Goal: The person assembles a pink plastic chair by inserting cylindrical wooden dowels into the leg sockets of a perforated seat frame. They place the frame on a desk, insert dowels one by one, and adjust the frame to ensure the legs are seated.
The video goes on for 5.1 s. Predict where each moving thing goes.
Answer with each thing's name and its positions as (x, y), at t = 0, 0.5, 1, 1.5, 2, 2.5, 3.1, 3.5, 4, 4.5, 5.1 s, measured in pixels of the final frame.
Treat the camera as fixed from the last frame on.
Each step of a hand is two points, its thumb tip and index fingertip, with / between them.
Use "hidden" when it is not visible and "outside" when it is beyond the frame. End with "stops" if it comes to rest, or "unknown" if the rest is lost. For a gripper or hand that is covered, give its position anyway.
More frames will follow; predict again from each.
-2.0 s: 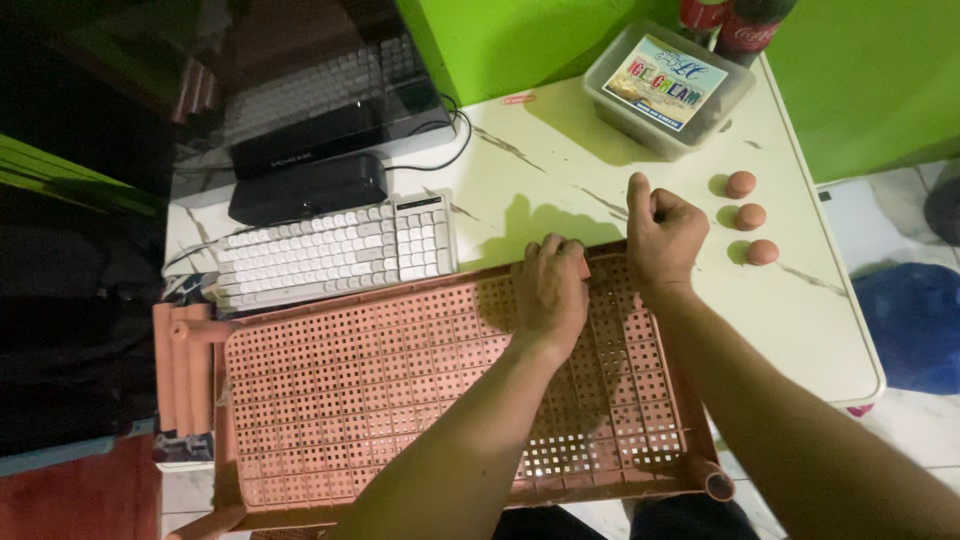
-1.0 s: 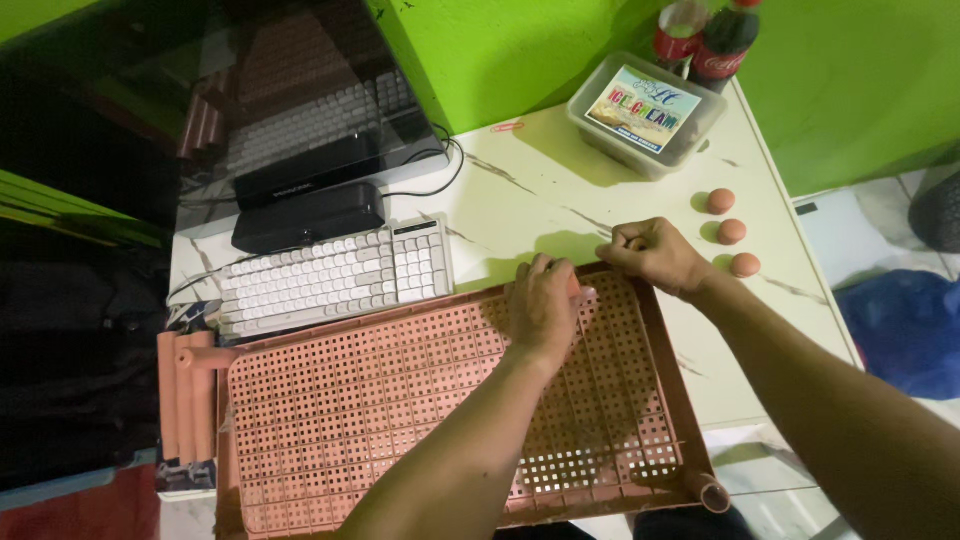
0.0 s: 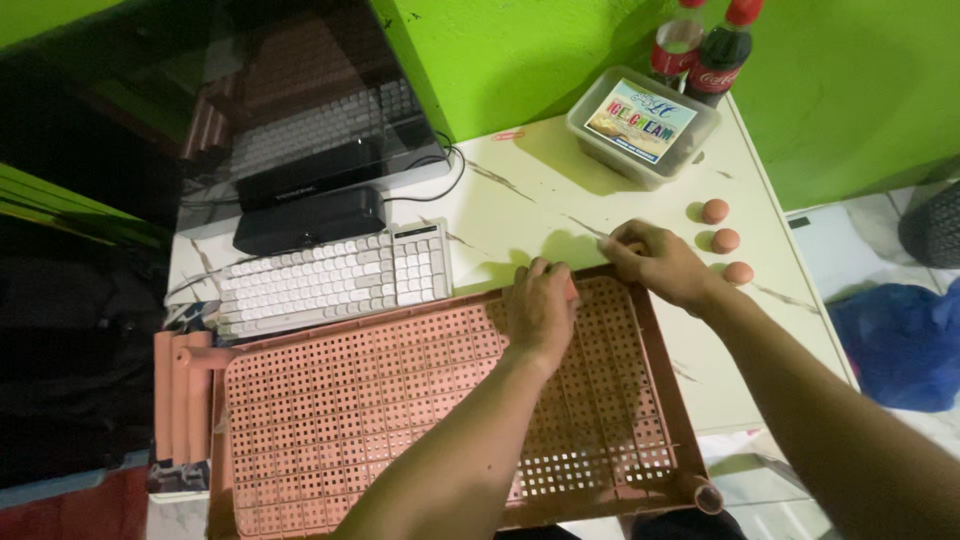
right hand: (605, 247)/(617, 261) (611, 280)/(631, 275) (615, 292)/(621, 271) (604, 243)/(627, 252) (601, 281)/(623, 274) (612, 259)/(632, 251) (601, 273)/(616, 270) (610, 248)/(624, 248) (600, 275)/(618, 273) (613, 256)/(634, 247) (594, 260)/(612, 270)

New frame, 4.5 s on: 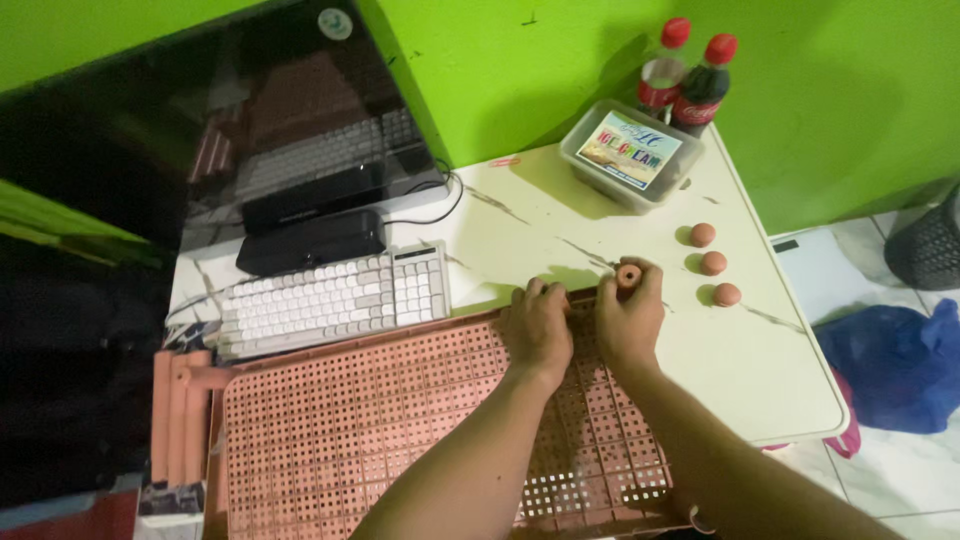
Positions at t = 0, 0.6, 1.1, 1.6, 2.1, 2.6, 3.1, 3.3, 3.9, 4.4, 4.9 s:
left hand: (560, 309)/(563, 315) (568, 309)/(562, 313) (566, 306)/(565, 310) (571, 308)/(561, 301) (574, 310)/(563, 296) (562, 303)/(562, 308) (564, 302)/(562, 314) (562, 303)/(563, 314) (561, 301)/(563, 308) (560, 303)/(562, 304) (560, 305)/(561, 313)
right hand: (611, 274)/(630, 266) (592, 279)/(610, 288) (609, 301)/(627, 300) (622, 310)/(622, 300) (615, 282)/(629, 287) (594, 304)/(625, 287) (622, 291)/(621, 279) (620, 296)/(610, 284) (611, 281)/(630, 269) (626, 295)/(611, 280) (613, 287)/(624, 275)

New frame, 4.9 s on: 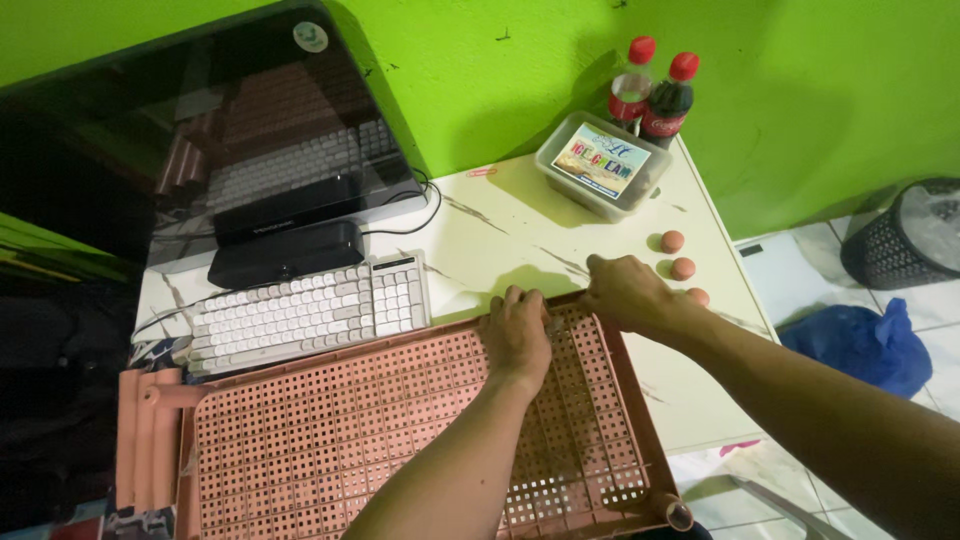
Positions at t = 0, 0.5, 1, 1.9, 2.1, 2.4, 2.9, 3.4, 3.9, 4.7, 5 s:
pink perforated plastic frame: (417, 444) (415, 443) (417, 442) (413, 440) (412, 441) (414, 442) (411, 438) (393, 442) (375, 446) (421, 446) (423, 451)
short pink cylindrical leg: hidden hidden hidden hidden hidden (553, 321) hidden hidden hidden hidden (574, 317)
left hand: (537, 314)/(539, 322) (537, 312)/(540, 320) (539, 312)/(541, 316) (544, 324)/(540, 313) (540, 315)/(541, 320) (542, 313)/(542, 324) (539, 315)/(538, 321) (582, 323)/(536, 302) (578, 337)/(544, 315) (583, 328)/(547, 312) (576, 314)/(551, 304)
right hand: (588, 297)/(598, 285) (577, 294)/(613, 279) (597, 312)/(586, 305) (586, 305)/(582, 289) (586, 302)/(594, 275) (579, 296)/(602, 298) (606, 308)/(582, 294) (574, 289)/(603, 298) (585, 269)/(621, 258) (707, 316)/(727, 318) (709, 321)/(724, 323)

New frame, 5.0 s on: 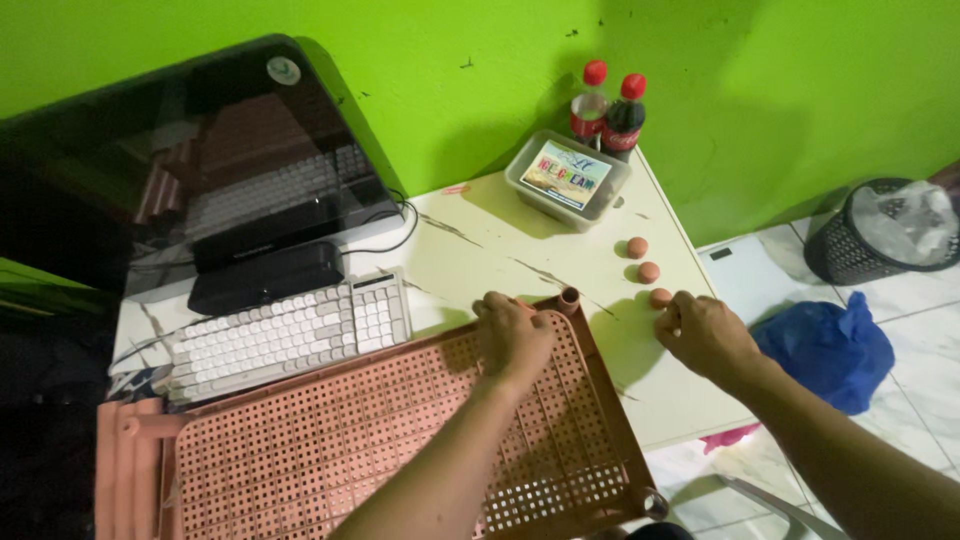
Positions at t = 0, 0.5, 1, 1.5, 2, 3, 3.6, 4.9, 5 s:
pink perforated plastic frame: (399, 456) (402, 428) stops
short pink cylindrical leg: (538, 320) (608, 306) (626, 292) (651, 320) (703, 335) (700, 332) hidden hidden hidden
short pink cylindrical leg: (146, 426) (146, 426) (146, 426) (146, 426) (146, 426) (146, 426) hidden (118, 419) (126, 414)
left hand: (540, 316)/(517, 308) (640, 312)/(621, 309) (646, 291)/(644, 291) (629, 312)/(647, 317) (586, 374)/(589, 330) (591, 380)/(589, 333) (491, 381)/(495, 359) (93, 471)/(93, 440) (71, 473)/(24, 435)
right hand: (665, 318)/(679, 319) (671, 343)/(706, 294) (644, 322)/(659, 292) (650, 338)/(655, 302) (699, 349)/(722, 327) (692, 343)/(713, 322) (609, 298)/(622, 265) (131, 417)/(127, 375) (133, 419)/(130, 406)

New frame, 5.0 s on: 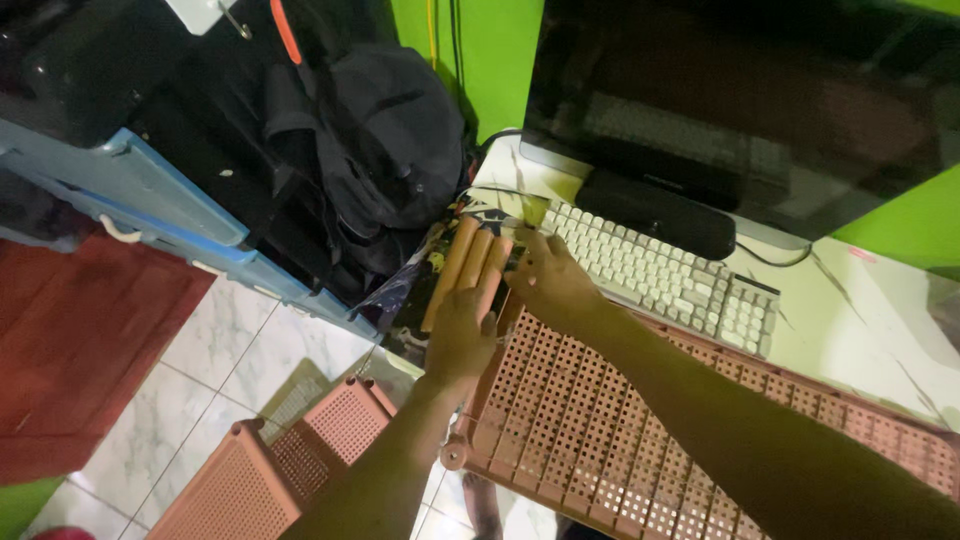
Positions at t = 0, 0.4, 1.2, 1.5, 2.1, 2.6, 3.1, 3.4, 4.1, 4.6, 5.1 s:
pink perforated plastic frame: (698, 441) (684, 428) (676, 435) (647, 420) (638, 411) (638, 417) (657, 423) (677, 426) (685, 414) stops
short pink cylindrical leg: (526, 279) (522, 252) hidden hidden hidden hidden hidden (516, 279) stops
left hand: (490, 306)/(493, 252) (513, 320)/(502, 283) (517, 292)/(522, 285) (521, 287)/(516, 280) (525, 285)/(514, 285) (528, 289)/(517, 273) (520, 294)/(517, 280) (517, 299)/(503, 286) (519, 301)/(513, 288) (515, 300)/(512, 293) (519, 308)/(509, 298)
right hand: (516, 283)/(515, 269) (516, 274)/(517, 270) (517, 277)/(529, 257) (520, 274)/(529, 251) (527, 277)/(526, 252) (518, 270)/(532, 267) (513, 283)/(523, 279) (511, 292)/(521, 297) (514, 285)/(520, 287) (526, 297)/(532, 298) (513, 292)/(518, 302)

